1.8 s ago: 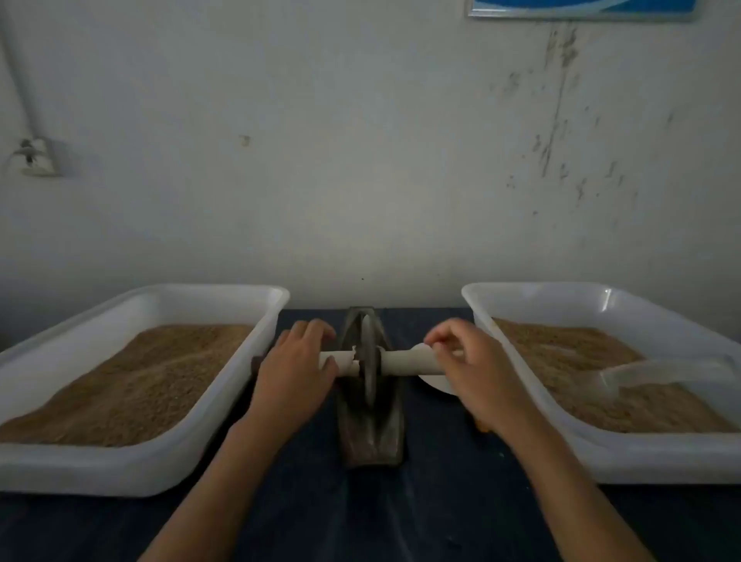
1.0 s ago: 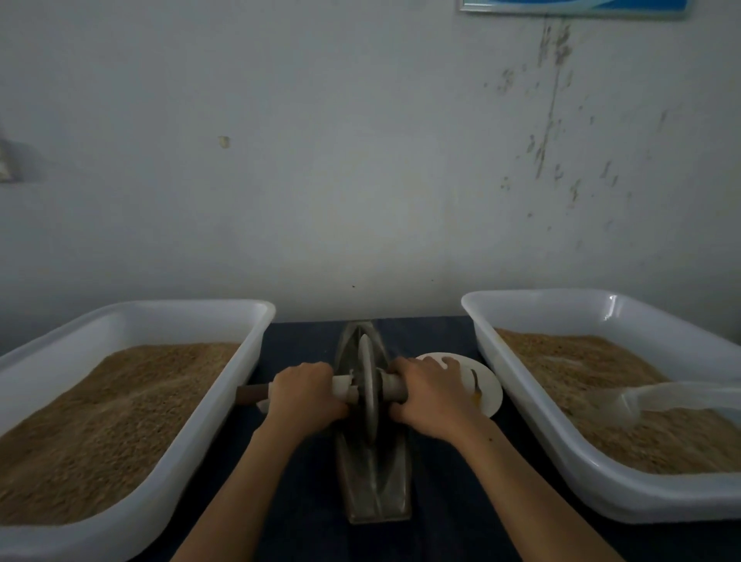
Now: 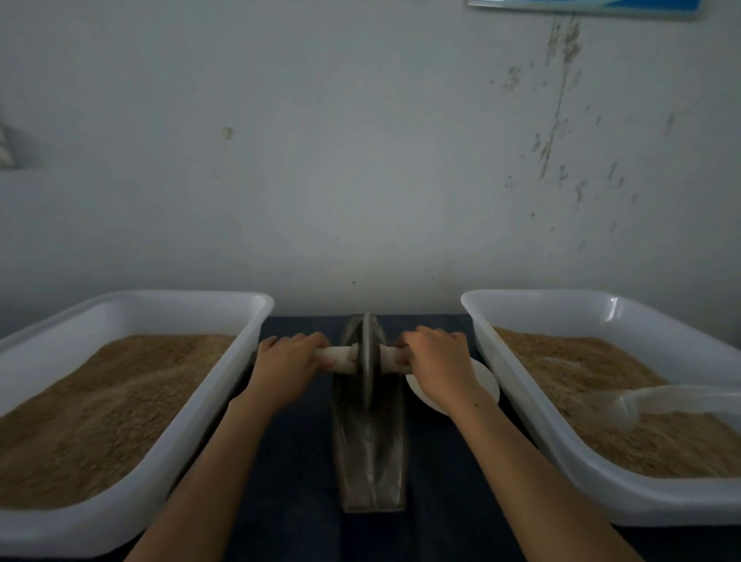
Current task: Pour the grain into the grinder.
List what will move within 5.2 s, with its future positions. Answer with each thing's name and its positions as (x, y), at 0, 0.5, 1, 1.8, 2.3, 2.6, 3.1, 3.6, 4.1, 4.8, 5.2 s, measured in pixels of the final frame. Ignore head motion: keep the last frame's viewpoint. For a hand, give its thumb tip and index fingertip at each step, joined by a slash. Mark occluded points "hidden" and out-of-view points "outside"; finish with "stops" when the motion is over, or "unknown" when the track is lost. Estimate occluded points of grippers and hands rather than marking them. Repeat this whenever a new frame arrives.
translucent plastic scoop: (639, 403) (639, 403) (639, 403) (623, 403) (599, 369) (584, 374) (567, 392) (567, 391) (544, 378) (541, 354) (538, 335)
white plastic tray of grain: (623, 400) (623, 400) (623, 400) (623, 400) (623, 400) (623, 400) (623, 400) (650, 408) (640, 408) (622, 401) (595, 399)
left hand: (329, 349)/(329, 342) (336, 357)/(322, 343) (342, 394)/(327, 385) (347, 402)/(350, 414) (345, 402)/(350, 415) (346, 402)/(350, 414) (358, 353)/(350, 371) (570, 391)/(549, 404) (511, 389)/(510, 388) (494, 377)/(493, 384) (416, 328)/(408, 319)
right hand: (406, 350)/(397, 347) (405, 366)/(397, 328) (567, 350)/(580, 324) (612, 408)/(663, 415) (621, 389)/(651, 395) (591, 379)/(631, 398) (549, 390)/(561, 379) (568, 388)/(576, 389) (554, 382)/(556, 387) (551, 358)/(565, 369) (552, 334)/(567, 342)

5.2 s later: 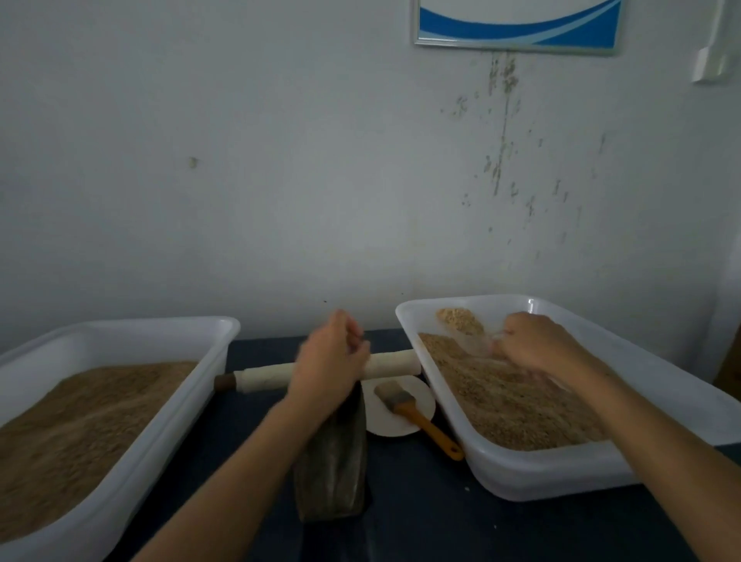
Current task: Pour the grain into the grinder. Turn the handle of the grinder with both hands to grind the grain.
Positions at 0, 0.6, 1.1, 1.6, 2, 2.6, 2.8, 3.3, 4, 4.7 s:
translucent plastic scoop: (484, 341) (417, 352) (382, 407) (372, 395) (365, 383) (361, 383) (386, 369) (505, 351) (486, 372) (486, 372)
left hand: (370, 340)/(362, 332) (287, 380)/(272, 363) (274, 381)/(272, 355) (275, 374)/(276, 363) (277, 371)/(276, 361) (278, 370)/(274, 362) (279, 374)/(272, 360) (289, 380)/(282, 362) (290, 381)/(284, 358) (298, 372)/(297, 361)
right hand: (496, 338)/(509, 345) (442, 355)/(465, 360) (404, 410)/(417, 404) (388, 392)/(400, 377) (385, 372)/(396, 363) (388, 363)/(388, 365) (412, 367)/(436, 370) (513, 354)/(527, 363) (432, 339)/(436, 319) (384, 365)/(382, 345)

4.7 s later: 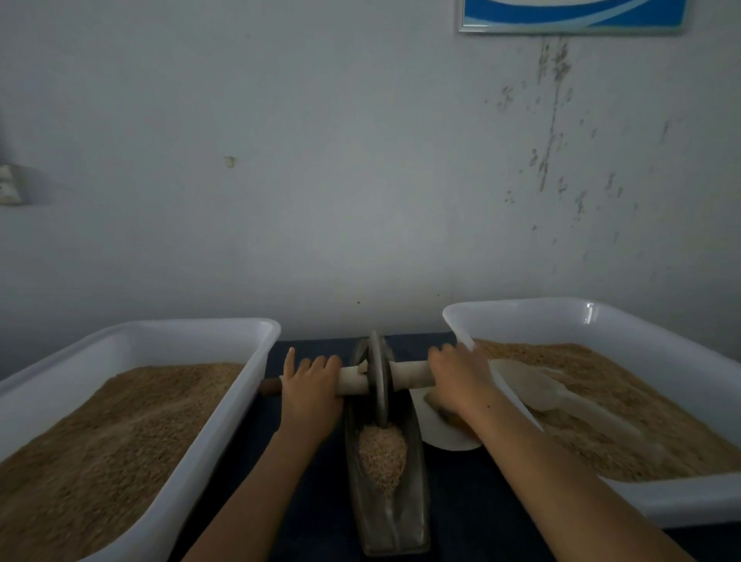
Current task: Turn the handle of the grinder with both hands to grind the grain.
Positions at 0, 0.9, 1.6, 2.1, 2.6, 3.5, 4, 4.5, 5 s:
metal grinding wheel with wrapped handle: (379, 377) (378, 379) (379, 377) (377, 377) (383, 406) (382, 383) (384, 407) (375, 394) (380, 399)
left hand: (343, 380)/(342, 368) (343, 381)/(346, 369) (343, 378)/(344, 369) (339, 378)/(340, 363) (339, 411)/(341, 388) (335, 381)/(337, 361) (328, 406)/(330, 387) (332, 369)/(329, 347) (322, 405)/(326, 380)
right hand: (434, 375)/(431, 353) (448, 343)/(448, 331) (416, 388)/(408, 372) (414, 371)/(407, 360) (420, 408)/(421, 403) (409, 348)/(421, 377) (408, 373)/(426, 406) (406, 361)/(419, 382) (397, 374)/(410, 391)

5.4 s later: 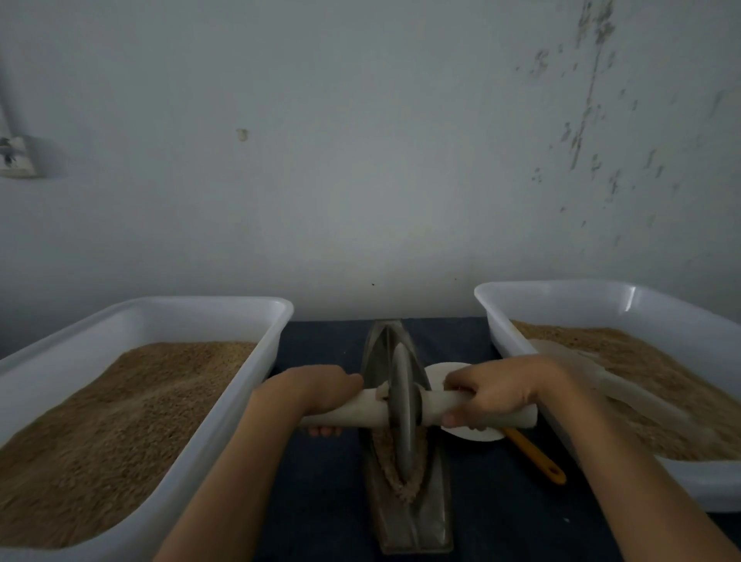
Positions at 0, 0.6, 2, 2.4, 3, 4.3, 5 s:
metal grinding wheel with wrapped handle: (403, 408) (386, 363) (397, 393) (398, 385) (398, 384) (400, 389) (395, 374)
left hand: (356, 378)/(344, 420) (338, 371)/(338, 357) (334, 399)/(343, 370) (332, 394)/(343, 363) (342, 383)/(348, 346) (339, 388)/(339, 371) (365, 350)/(352, 326)
right hand: (434, 420)/(441, 411) (418, 340)/(432, 353) (429, 361)/(450, 386) (432, 359)/(445, 372) (435, 360)/(443, 375) (425, 359)/(441, 388) (442, 366)/(433, 345)

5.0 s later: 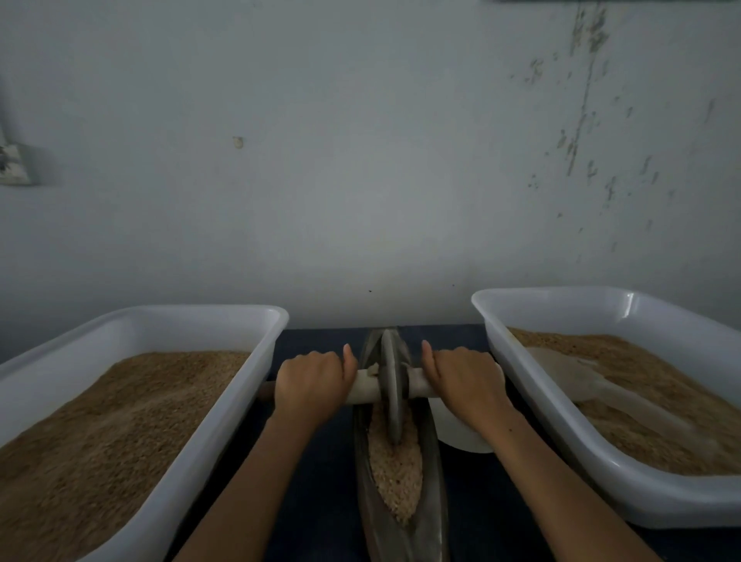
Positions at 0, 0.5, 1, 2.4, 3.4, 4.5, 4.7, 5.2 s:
metal grinding wheel with wrapped handle: (391, 384) (395, 403) (396, 398) (393, 387) (397, 415) (396, 408) (392, 411) (391, 375)
left hand: (361, 359)/(348, 334) (343, 386)/(334, 382) (339, 399)/(342, 354) (332, 381)/(357, 328) (349, 383)/(337, 421) (351, 379)/(336, 419) (352, 383)/(335, 425) (334, 386)/(353, 329)
right hand: (440, 375)/(430, 354) (426, 375)/(435, 401) (427, 366)/(436, 390) (411, 361)/(435, 379) (435, 383)/(451, 398) (430, 371)/(438, 392) (425, 374)/(434, 401) (443, 352)/(427, 324)

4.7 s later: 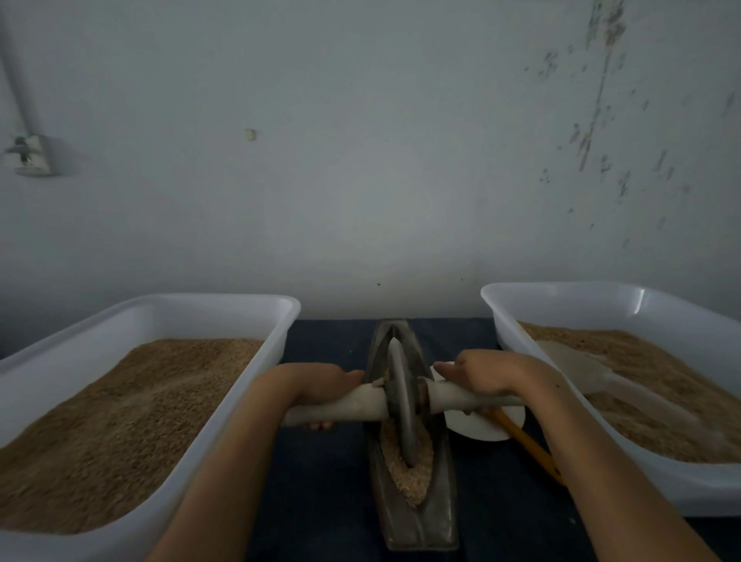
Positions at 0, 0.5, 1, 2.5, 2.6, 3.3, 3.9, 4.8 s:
metal grinding wheel with wrapped handle: (402, 399) (401, 364) (404, 387) (405, 395) (405, 395) (399, 365) (406, 392) (406, 393)
left hand: (363, 370)/(346, 410) (344, 374)/(364, 318) (351, 383)/(344, 359) (364, 361)/(346, 401) (364, 361)/(348, 402) (340, 370)/(362, 314) (372, 356)/(347, 402) (359, 372)/(343, 400)
right hand: (434, 364)/(443, 390) (452, 343)/(436, 315) (430, 353)/(453, 384) (426, 357)/(458, 394) (426, 356)/(458, 395) (442, 353)/(428, 319) (440, 357)/(452, 388) (445, 373)/(453, 390)

